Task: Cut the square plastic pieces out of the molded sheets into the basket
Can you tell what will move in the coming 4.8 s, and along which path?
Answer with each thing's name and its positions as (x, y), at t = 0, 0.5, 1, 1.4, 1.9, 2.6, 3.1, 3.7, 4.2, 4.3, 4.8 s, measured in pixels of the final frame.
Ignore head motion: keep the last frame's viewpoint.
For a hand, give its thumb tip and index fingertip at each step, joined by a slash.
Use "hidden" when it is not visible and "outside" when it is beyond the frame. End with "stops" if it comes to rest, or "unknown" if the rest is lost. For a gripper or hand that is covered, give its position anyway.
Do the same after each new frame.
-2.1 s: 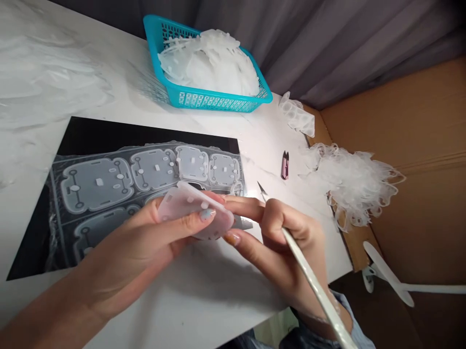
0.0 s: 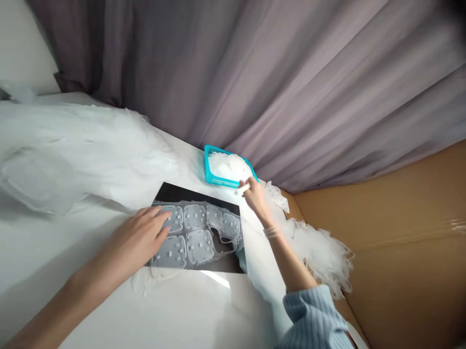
white-handled craft knife: hidden (242, 221) (261, 205) (247, 209) (243, 212) (221, 237) (303, 219) (288, 227) (281, 211) (280, 211) (280, 225)
translucent molded plastic sheet: (193, 234) (191, 236) (194, 236) (183, 238) (181, 237) (179, 238) (180, 236) (186, 245) stops
square translucent plastic piece: (230, 226) (230, 226) (230, 226) (230, 226) (230, 226) (230, 226) (275, 207) (225, 218) stops
left hand: (167, 224)/(171, 218) (196, 207)/(194, 200) (209, 213)/(212, 207) (216, 226)/(221, 218) (216, 228)/(218, 223) (215, 232)/(218, 218) (216, 233)/(221, 218) (232, 197)/(241, 214) (242, 217)/(242, 219) (242, 217)/(242, 219) (240, 217)/(237, 223)

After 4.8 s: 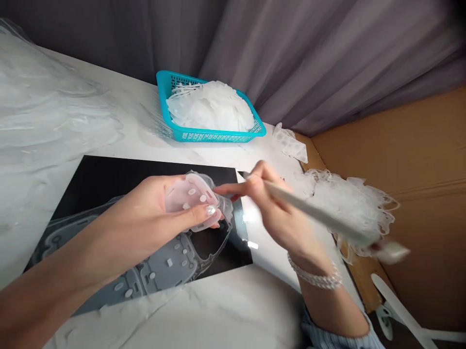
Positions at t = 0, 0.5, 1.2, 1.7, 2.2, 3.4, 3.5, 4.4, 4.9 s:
white-handled craft knife: (320, 215) (243, 218) hidden hidden (237, 83) (208, 196) (207, 198) (176, 268) (179, 262)
translucent molded plastic sheet: (138, 267) (138, 267) (138, 267) (138, 267) (138, 267) (122, 266) (123, 265) (130, 265) (127, 261)
square translucent plastic piece: (192, 201) (200, 207) (204, 209) (210, 214) hidden hidden hidden hidden hidden
left hand: (222, 203)/(219, 212) (234, 212)/(227, 224) (234, 207)/(237, 207) (237, 208)/(238, 200) (131, 140)/(141, 128) (156, 243)/(170, 215) (157, 242)/(169, 219) (155, 244)/(171, 221) (158, 246)/(173, 220)
right hand: (247, 175)/(257, 192) (229, 187)/(250, 198) (248, 246)/(336, 287) (257, 220)/(329, 262) (222, 82)/(238, 85) (171, 199)/(169, 206) (170, 199)/(167, 203) (175, 228)/(162, 211) (174, 225)/(161, 210)

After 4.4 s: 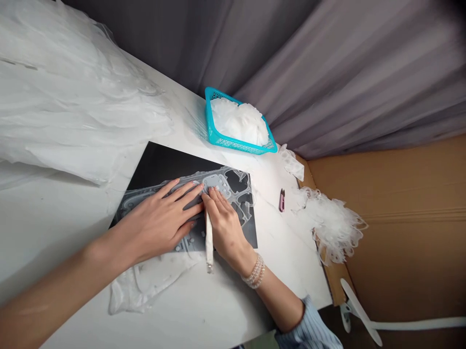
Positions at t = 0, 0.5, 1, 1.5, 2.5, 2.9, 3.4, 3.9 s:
white-handled craft knife: (209, 238) (211, 233) (296, 157) (298, 222) (269, 230) (256, 200) (295, 231) (303, 230)
translucent molded plastic sheet: (178, 228) (176, 225) (177, 223) (174, 227) (174, 227) (180, 224) (190, 230) (190, 230)
square translucent plastic piece: (216, 186) (216, 186) (256, 168) (214, 198) (209, 200) (178, 175) (210, 196) (218, 203)
left hand: (194, 217)/(204, 204) (196, 220)/(206, 203) (195, 220)/(210, 202) (222, 164)/(234, 187) (227, 195)/(225, 201) (196, 159)/(195, 160) (222, 170)/(224, 175) (228, 175)/(232, 178)
right hand: (210, 209)/(200, 194) (210, 206)/(199, 193) (277, 154)/(273, 157) (251, 204)/(234, 197) (231, 187)/(252, 198) (241, 179)/(253, 189) (242, 195)/(272, 209) (252, 199)/(281, 219)

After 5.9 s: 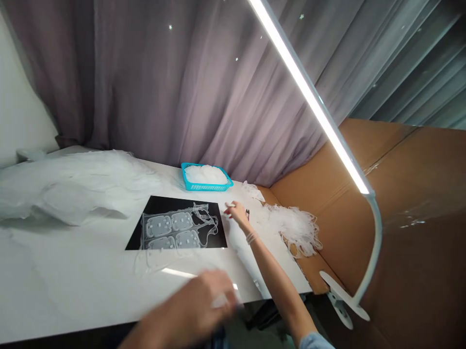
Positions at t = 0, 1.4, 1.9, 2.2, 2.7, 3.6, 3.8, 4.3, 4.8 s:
white-handled craft knife: hidden (204, 212) (200, 223) (191, 241) (248, 195) (227, 197) (214, 208) (213, 214) (219, 208)
translucent molded plastic sheet: (175, 234) (184, 228) (184, 230) (185, 227) (188, 230) (189, 232) (189, 232) (189, 232) (193, 231)
square translucent plastic piece: (182, 220) (182, 220) (182, 220) (182, 220) (224, 198) (191, 219) (193, 219) (189, 215) (186, 208)
left hand: (229, 288)/(229, 281) (177, 233)/(187, 229) (179, 234)/(186, 230) (177, 233)/(184, 231) (173, 234)/(186, 229) (197, 210)/(198, 215) (199, 214)/(198, 216) (197, 214)/(196, 216) (190, 202)/(186, 204)
right hand: (227, 201)/(228, 200) (188, 214)/(185, 220) (186, 220)/(183, 225) (185, 226)/(178, 219) (233, 194)/(231, 196) (209, 195)/(206, 202) (195, 208)/(210, 208) (194, 209)/(207, 210) (209, 202)/(218, 205)

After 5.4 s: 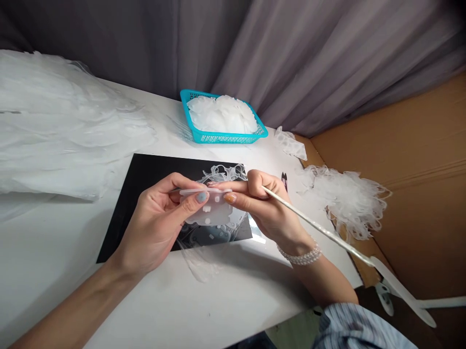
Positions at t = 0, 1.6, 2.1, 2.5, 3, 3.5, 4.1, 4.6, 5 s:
white-handled craft knife: (313, 223) (284, 135) (274, 162) (266, 185) (262, 225) (259, 225) (258, 273) (237, 280) (280, 229)
translucent molded plastic sheet: (208, 228) (208, 228) (208, 228) (197, 222) (202, 211) stops
square translucent plastic piece: (208, 206) (250, 126) hidden hidden hidden hidden hidden hidden hidden
left hand: (209, 190)/(201, 193) (180, 167)/(179, 164) (170, 172)/(178, 169) (213, 234)/(223, 229) (220, 257)/(225, 230) (219, 259)/(223, 233) (219, 262)/(223, 237) (217, 263)/(223, 240) (214, 261)/(225, 233)
right hand: (227, 192)/(263, 200) (263, 128)/(267, 137) unknown

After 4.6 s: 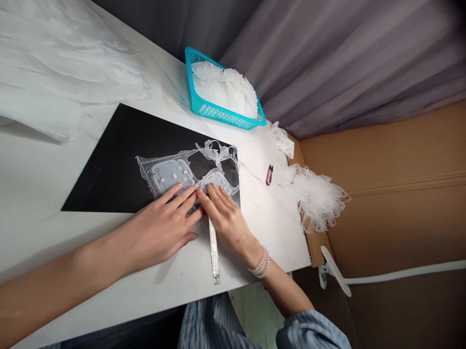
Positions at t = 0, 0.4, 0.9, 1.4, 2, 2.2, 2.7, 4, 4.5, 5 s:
white-handled craft knife: (213, 247) (261, 208) (310, 189) (338, 248) (266, 221) (257, 230) (267, 213) (296, 206) (284, 100) hidden
square translucent plastic piece: (216, 182) (217, 180) (267, 179) (230, 206) (221, 194) (219, 195) (230, 188) (228, 195) (263, 92) hidden
left hand: (196, 231)/(205, 212) (193, 230)/(208, 207) (198, 229)/(207, 207) (238, 178)/(241, 197) (228, 195)/(225, 199) (228, 195)/(225, 198) (235, 182)/(234, 178) (229, 171)/(231, 167) (168, 122)/(171, 120) (168, 155)/(172, 146)
right hand: (209, 208)/(196, 190) (237, 188)/(229, 177) (293, 178)/(289, 173) (273, 203)/(252, 199) (229, 190)/(251, 199) (226, 192)/(249, 203) (255, 177)/(267, 193) (241, 183)/(263, 193) (274, 86)/(287, 98) unknown

